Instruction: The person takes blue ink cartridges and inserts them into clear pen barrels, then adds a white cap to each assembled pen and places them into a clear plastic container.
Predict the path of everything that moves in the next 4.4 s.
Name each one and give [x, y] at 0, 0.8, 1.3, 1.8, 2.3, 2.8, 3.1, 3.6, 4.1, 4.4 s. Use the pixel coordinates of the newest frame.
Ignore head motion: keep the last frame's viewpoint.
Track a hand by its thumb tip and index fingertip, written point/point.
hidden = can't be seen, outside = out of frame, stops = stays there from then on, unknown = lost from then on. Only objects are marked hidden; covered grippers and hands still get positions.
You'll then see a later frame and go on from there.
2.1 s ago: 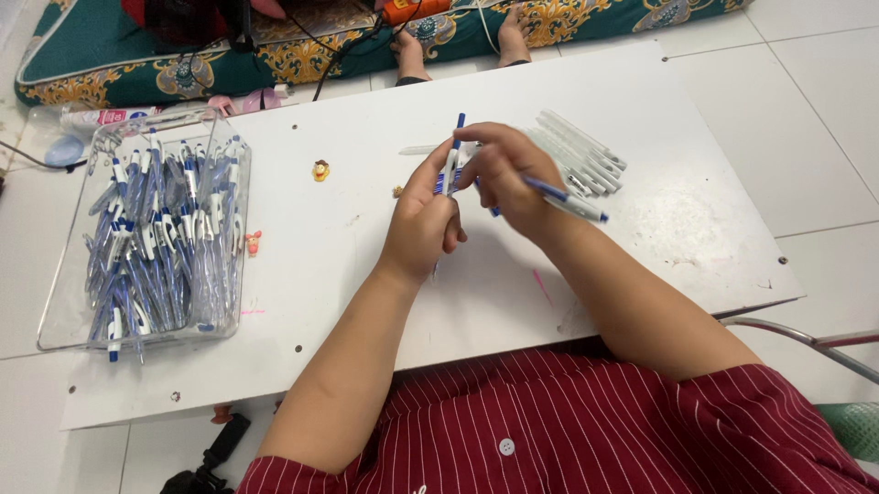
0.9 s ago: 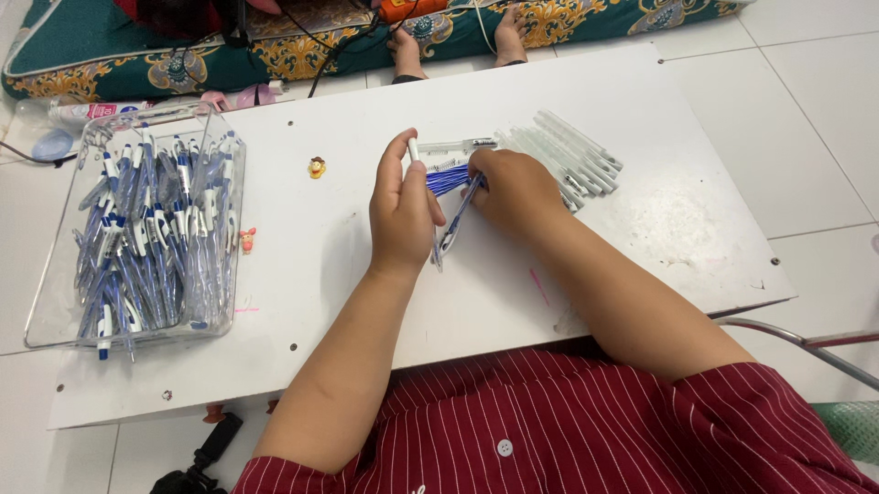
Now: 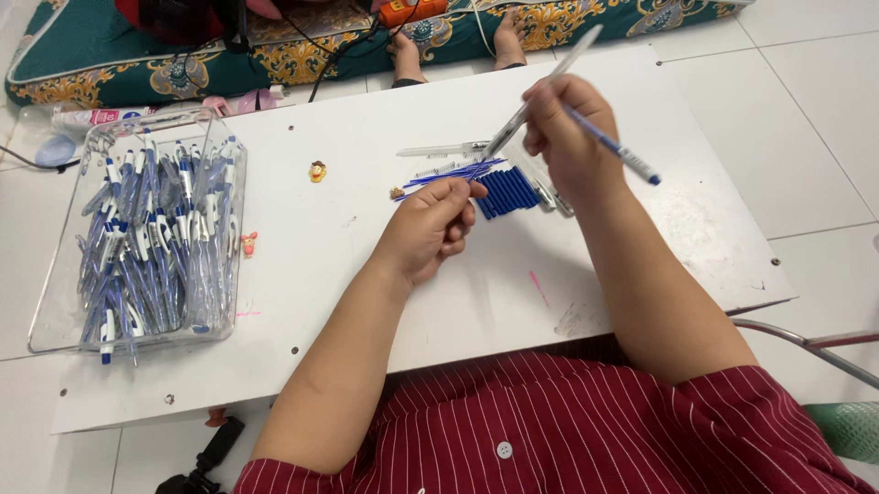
blue and white retractable pen: [608, 141] [618, 102] [600, 126] [489, 204] [500, 193] [495, 196] [493, 200] [517, 182] [494, 201] [511, 184]
clear pen barrel with white clip: [541, 93] [599, 75] [592, 127] [591, 138] stops
left hand: [468, 184]/[482, 195] [413, 189]/[425, 183] [422, 193]/[428, 183] [417, 192]/[422, 185] [414, 192]/[419, 187] [418, 193]/[421, 174] [418, 195]/[420, 164] [410, 196]/[424, 181] [420, 183]/[424, 175] [410, 181]/[415, 177]
right hand: [538, 88]/[529, 103] [592, 68]/[593, 89] [617, 126]/[594, 107] [470, 169]/[465, 163] [489, 154]/[487, 157] [478, 160]/[482, 154] [476, 162]/[483, 160] [512, 140]/[506, 146] [471, 162]/[472, 159] [492, 147]/[495, 143]

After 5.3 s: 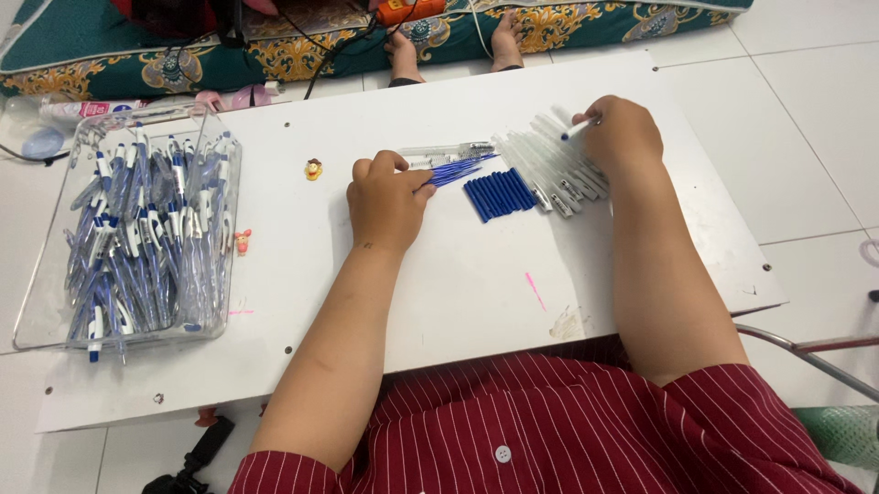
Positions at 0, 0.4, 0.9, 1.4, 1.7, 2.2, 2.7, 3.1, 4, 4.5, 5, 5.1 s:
blue and white retractable pen: [580, 128] [578, 135] [711, 166] [720, 174] [727, 176] [558, 193] [544, 196] [539, 197] [555, 178] [566, 184] [530, 220] [558, 215]
clear pen barrel with white clip: hidden hidden hidden [121, 297] [58, 242] [439, 180] [442, 197] [448, 201] [444, 241] [435, 230] [443, 225] [436, 222]
blue pen plunger: hidden hidden hidden hidden [52, 154] [442, 116] [447, 134] [454, 139] [461, 146] [465, 150] [462, 151] [458, 146]
left hand: [427, 186]/[431, 177] [428, 191]/[424, 165] [147, 283]/[113, 276] [138, 279]/[111, 286] [64, 267]/[56, 236] [435, 184]/[463, 178] [443, 188]/[465, 186] [449, 205]/[462, 159] [453, 234]/[483, 180] [440, 222]/[459, 168] [445, 228]/[454, 164] [441, 229]/[450, 158]
right hand: [604, 132]/[576, 124] [589, 141]/[580, 133] [687, 149]/[690, 158] [698, 153]/[706, 155] [695, 136]/[703, 134] [478, 171]/[467, 156] [467, 183]/[464, 172] [466, 193]/[460, 184] [482, 160]/[475, 171] [492, 163]/[474, 155] [462, 189]/[452, 178] [488, 166]/[462, 171]

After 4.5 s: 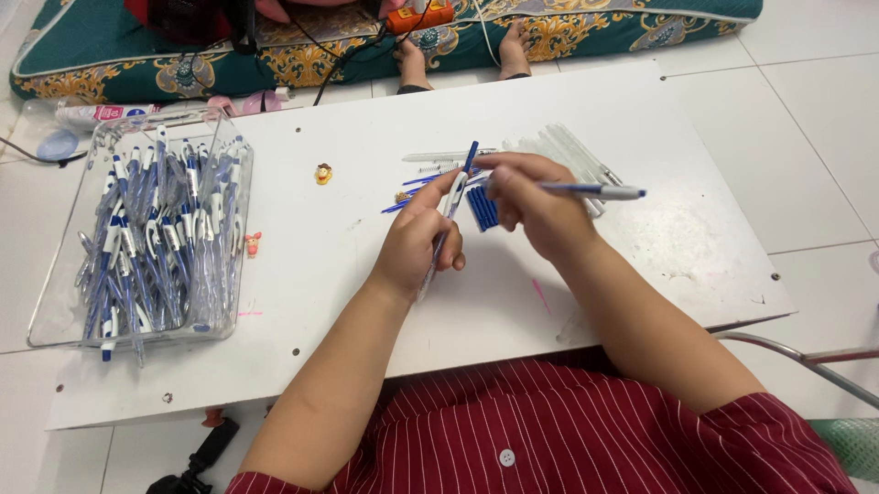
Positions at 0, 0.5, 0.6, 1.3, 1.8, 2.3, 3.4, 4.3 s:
blue and white retractable pen: [570, 189] [534, 224] [561, 220] [497, 218] [464, 233] [483, 247] [604, 161] [632, 124]
clear pen barrel with white clip: [441, 233] [449, 228] [442, 225] [422, 219] [420, 215] [422, 210] [530, 121] hidden
left hand: [445, 226]/[464, 173] [450, 231]/[460, 169] [447, 232]/[457, 163] [423, 212]/[414, 159] [421, 212]/[402, 156] [419, 196]/[400, 175] [469, 207]/[474, 216] [425, 199]/[430, 203]
right hand: [497, 168]/[479, 161] [468, 193]/[458, 183] [494, 171]/[467, 175] [456, 211]/[458, 190] [462, 211]/[464, 189] [440, 220]/[431, 202] [541, 98]/[526, 108] [616, 118]/[616, 122]

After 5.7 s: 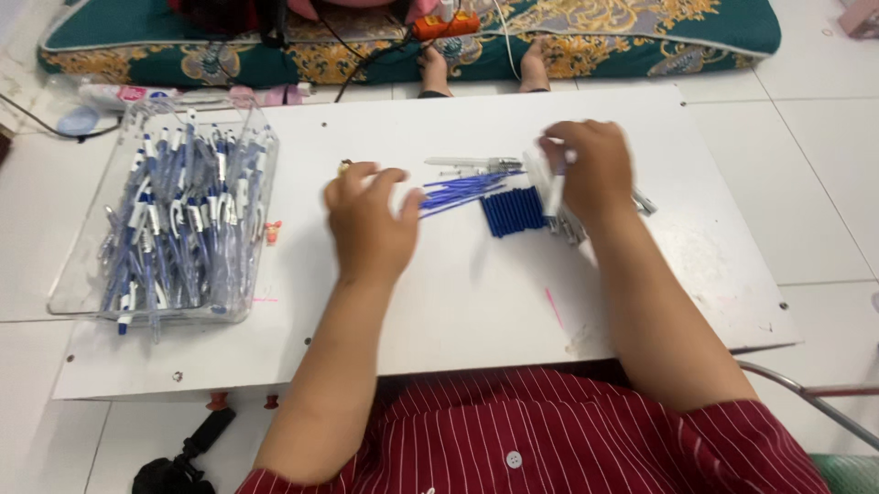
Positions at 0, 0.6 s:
blue and white retractable pen: [558, 181] [600, 168]
left hand: [412, 197]/[400, 180] [217, 235]/[200, 262]
right hand: [542, 139]/[544, 136] [583, 135]/[584, 133]

